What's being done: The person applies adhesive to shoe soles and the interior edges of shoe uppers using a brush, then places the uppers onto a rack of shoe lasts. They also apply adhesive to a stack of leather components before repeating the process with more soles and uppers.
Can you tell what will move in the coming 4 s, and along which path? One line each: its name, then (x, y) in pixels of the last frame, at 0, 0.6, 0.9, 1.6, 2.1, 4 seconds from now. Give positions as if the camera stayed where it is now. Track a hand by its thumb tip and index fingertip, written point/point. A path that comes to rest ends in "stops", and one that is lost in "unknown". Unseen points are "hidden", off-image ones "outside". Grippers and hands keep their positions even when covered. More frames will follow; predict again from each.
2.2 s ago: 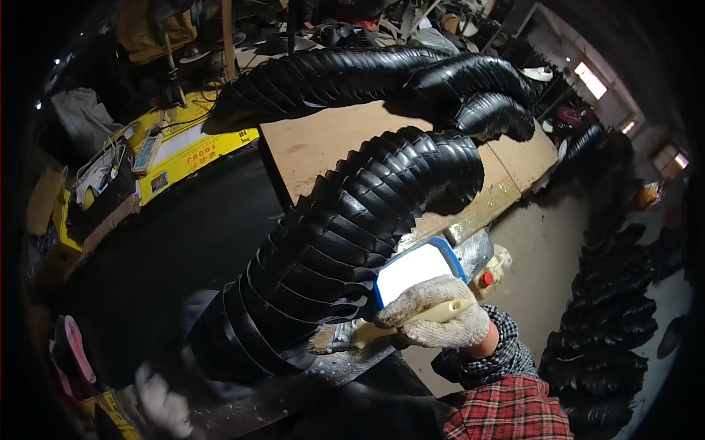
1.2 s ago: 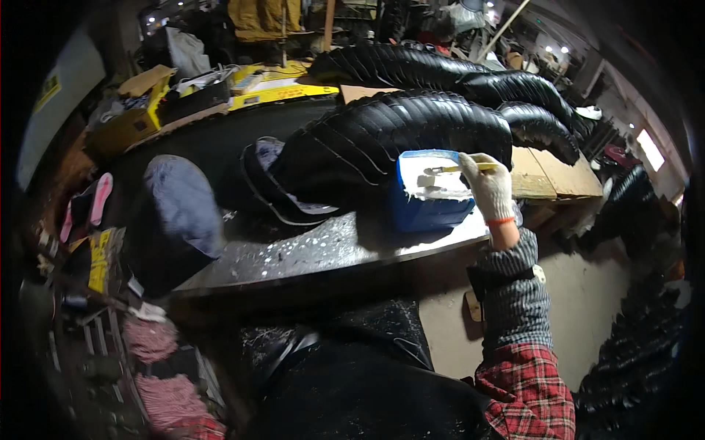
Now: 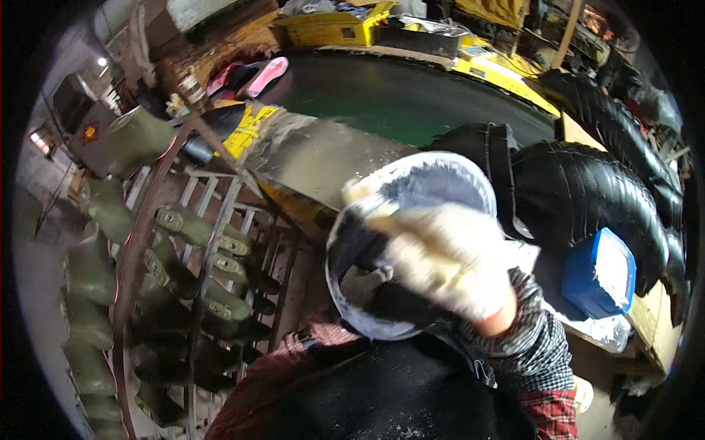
wooden-handled glue brush: (388, 222) (447, 304) (505, 238) (486, 267) (461, 279) (622, 288)
black fleece-lined shoe upper: hidden hidden hidden (323, 83) (288, 60) (288, 60)
green shoe last with pink sole: (107, 207) (107, 207) (107, 207) (107, 207) (107, 207) (385, 241)
right hand: (427, 226)/(425, 206) (475, 307)/(474, 303) (517, 264)/(524, 245) (509, 282)/(506, 270) (488, 287)/(482, 277) (631, 291)/(629, 289)

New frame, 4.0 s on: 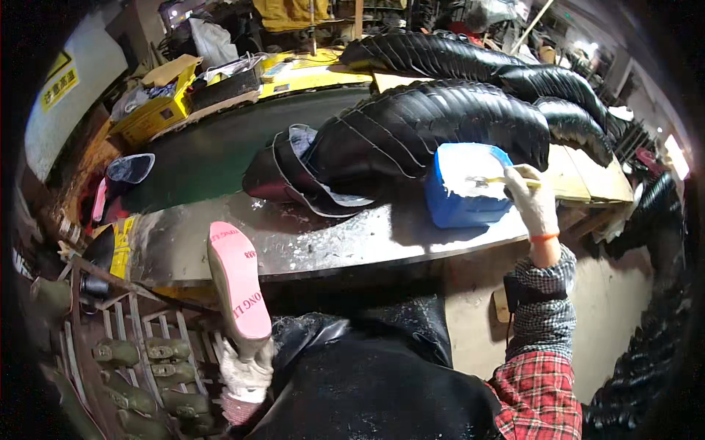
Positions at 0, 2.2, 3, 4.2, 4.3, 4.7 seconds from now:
wooden-handled glue brush: (498, 180) (298, 261) (498, 180) (182, 195) (195, 184) (282, 202)
green shoe last with pink sole: (239, 288) (125, 186) stops
black fleece-lined shoe upper: (275, 176) (275, 176) (199, 276) (184, 302) (186, 304) (248, 274)
black fleece-lined shoe upper: (306, 176) (306, 176) (263, 230) (134, 236) (151, 219) (151, 219)
left hand: (219, 334)/(244, 323) (197, 202)/(188, 194) (169, 301)/(147, 283) (215, 329)/(226, 317) (215, 328)/(227, 317) (245, 300)/(263, 296)
right hand: (510, 175)/(508, 175) (326, 281)/(312, 263) (506, 173)/(505, 172) (166, 185)/(176, 184) (197, 191)/(199, 182) (313, 221)/(307, 199)

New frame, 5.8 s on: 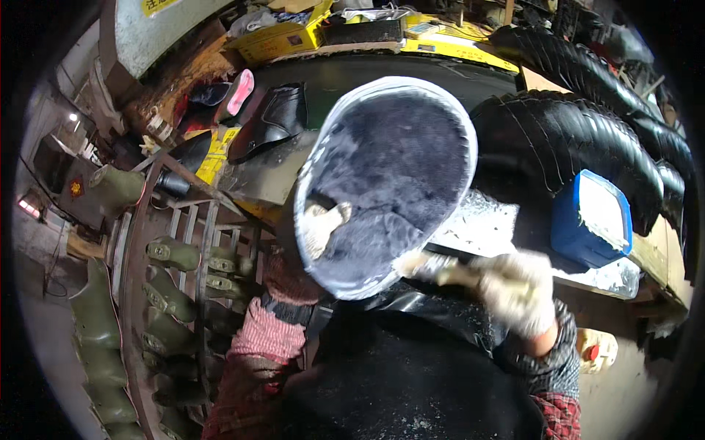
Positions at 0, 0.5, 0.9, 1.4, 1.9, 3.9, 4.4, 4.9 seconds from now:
wooden-handled glue brush: (446, 271) (476, 231) (497, 230) (485, 226) (493, 237) (454, 178) (475, 226) (531, 302)
black fleece-lined shoe upper: (380, 187) (356, 138) (285, 61) (243, 75) stops
black fleece-lined shoe upper: (270, 121) (270, 121) (270, 121) (256, 117) (249, 107) (285, 134) stops
left hand: (326, 222)/(348, 235) (369, 194)/(344, 179) (331, 73)/(326, 71) (280, 132)/(259, 122) (294, 109)/(289, 99) (230, 125)/(232, 131) (194, 111)/(159, 102) (110, 201)/(112, 188)
right hand: (498, 259)/(488, 257) (502, 251)/(506, 241) (518, 250)/(520, 236) (512, 241)/(512, 228) (519, 260)/(522, 244) (485, 179)/(481, 177) (507, 250)/(507, 233) (555, 325)/(555, 306)

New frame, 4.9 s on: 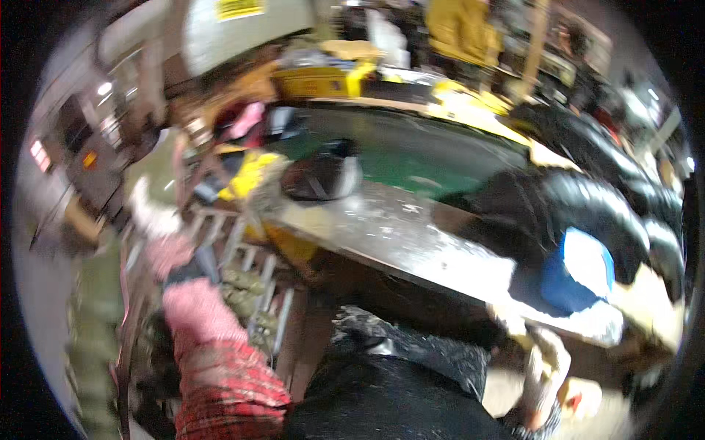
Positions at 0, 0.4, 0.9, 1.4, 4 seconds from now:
wooden-handled glue brush: (518, 330) (593, 259) (537, 252) (421, 285) (613, 261)
black fleece-lined shoe upper: (322, 174) (322, 174) (322, 174) (322, 174) (304, 157)
green shoe last with pink sole: (157, 174) (368, 256) (382, 274) (390, 282) hidden
left hand: (146, 184)/(149, 173) (305, 253)/(335, 246) (357, 315)/(374, 322) (365, 305)/(387, 312) (287, 168)/(299, 169)
right hand: (538, 348)/(539, 333) (613, 265)/(611, 266) (562, 267)/(557, 261) (453, 255)/(446, 255) (619, 281)/(620, 274)

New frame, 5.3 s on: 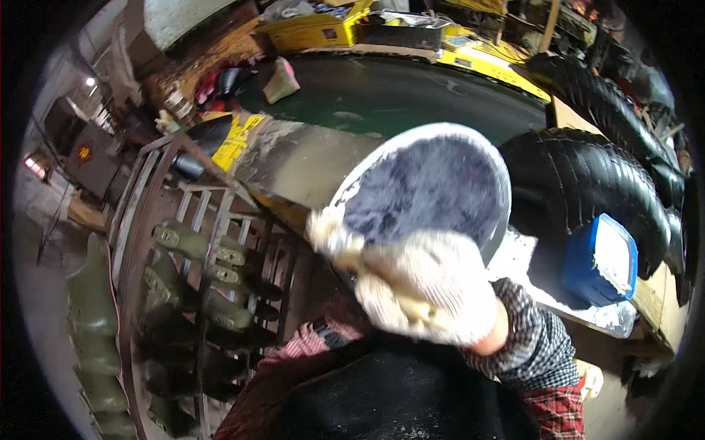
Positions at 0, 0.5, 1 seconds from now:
wooden-handled glue brush: (355, 255) (472, 313) (465, 286)
black fleece-lined shoe upper: (419, 203) (418, 232) (367, 202)
left hand: (406, 281)/(412, 262) (370, 275)/(372, 246) (343, 251)/(344, 232)
right hand: (392, 285)/(387, 255) (510, 308)/(511, 302) (485, 296)/(485, 296)

